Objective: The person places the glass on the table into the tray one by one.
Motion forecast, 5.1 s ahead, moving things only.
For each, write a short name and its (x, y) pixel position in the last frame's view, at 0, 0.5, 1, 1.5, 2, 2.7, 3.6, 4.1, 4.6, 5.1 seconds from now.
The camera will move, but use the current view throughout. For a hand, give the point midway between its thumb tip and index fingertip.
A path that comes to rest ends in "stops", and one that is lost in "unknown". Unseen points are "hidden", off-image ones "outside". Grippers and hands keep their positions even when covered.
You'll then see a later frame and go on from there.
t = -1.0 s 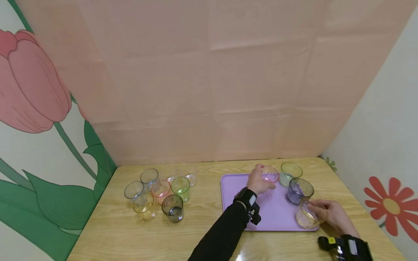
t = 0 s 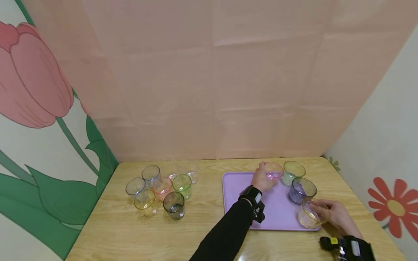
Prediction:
left hand: (283, 172) (282, 173) (278, 170) (271, 166) (262, 170) (239, 179) (205, 178) (190, 184) (187, 193) (189, 202)

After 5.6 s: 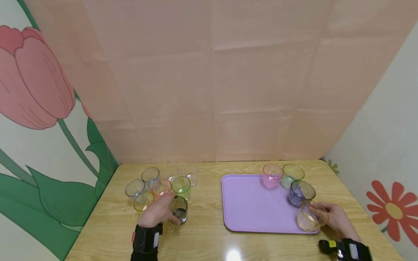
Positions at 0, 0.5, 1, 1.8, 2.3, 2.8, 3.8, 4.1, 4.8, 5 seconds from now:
dark smoky glass: (179, 210) (183, 212) (194, 207) (199, 193) (204, 185) (215, 183) (242, 180) (247, 181) (260, 183) (263, 184)
left hand: (191, 208) (196, 212) (207, 207) (211, 192) (217, 184) (230, 180) (256, 178) (262, 179) (277, 183) (278, 184)

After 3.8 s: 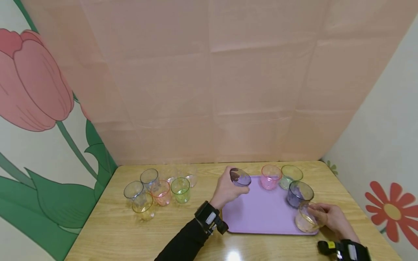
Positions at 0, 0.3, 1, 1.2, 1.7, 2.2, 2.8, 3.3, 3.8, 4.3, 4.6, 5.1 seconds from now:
dark smoky glass: (239, 181) (244, 182) (258, 184) (261, 185) (265, 189) (271, 191) (276, 193) stops
left hand: (255, 179) (260, 180) (275, 184) (276, 185) (282, 188) (286, 191) (290, 194) (288, 195) stops

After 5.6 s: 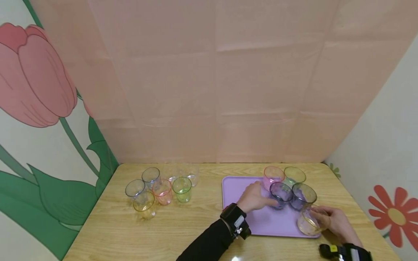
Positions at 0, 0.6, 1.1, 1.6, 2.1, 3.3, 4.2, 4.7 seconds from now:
green glass: (182, 189) (182, 189) (182, 189) (182, 189) hidden (187, 188) (191, 191) (193, 186)
left hand: (282, 195) (259, 187) (237, 185) (223, 182) (209, 179) (200, 181) (203, 190) (206, 183)

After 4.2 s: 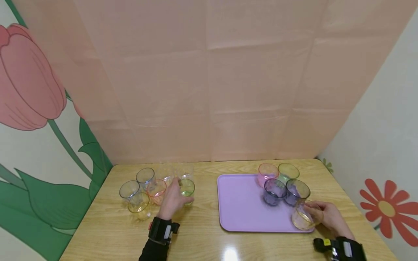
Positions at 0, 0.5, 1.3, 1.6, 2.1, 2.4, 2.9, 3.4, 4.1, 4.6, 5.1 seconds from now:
green glass: (186, 191) (188, 185) (200, 187) (209, 190) (225, 191) (238, 195) (254, 199) (261, 204) (269, 210) (274, 212) (281, 214)
left hand: (198, 189) (201, 183) (216, 184) (226, 187) (242, 190) (254, 195) (269, 201) (276, 207) (282, 211) (287, 213) (291, 216)

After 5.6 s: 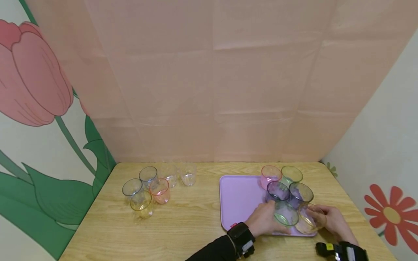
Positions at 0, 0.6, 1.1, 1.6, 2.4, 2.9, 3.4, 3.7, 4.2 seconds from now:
left hand: (294, 221) (295, 223) (291, 222) (268, 203) (242, 184) (220, 169) (204, 170) (201, 172) (207, 172)

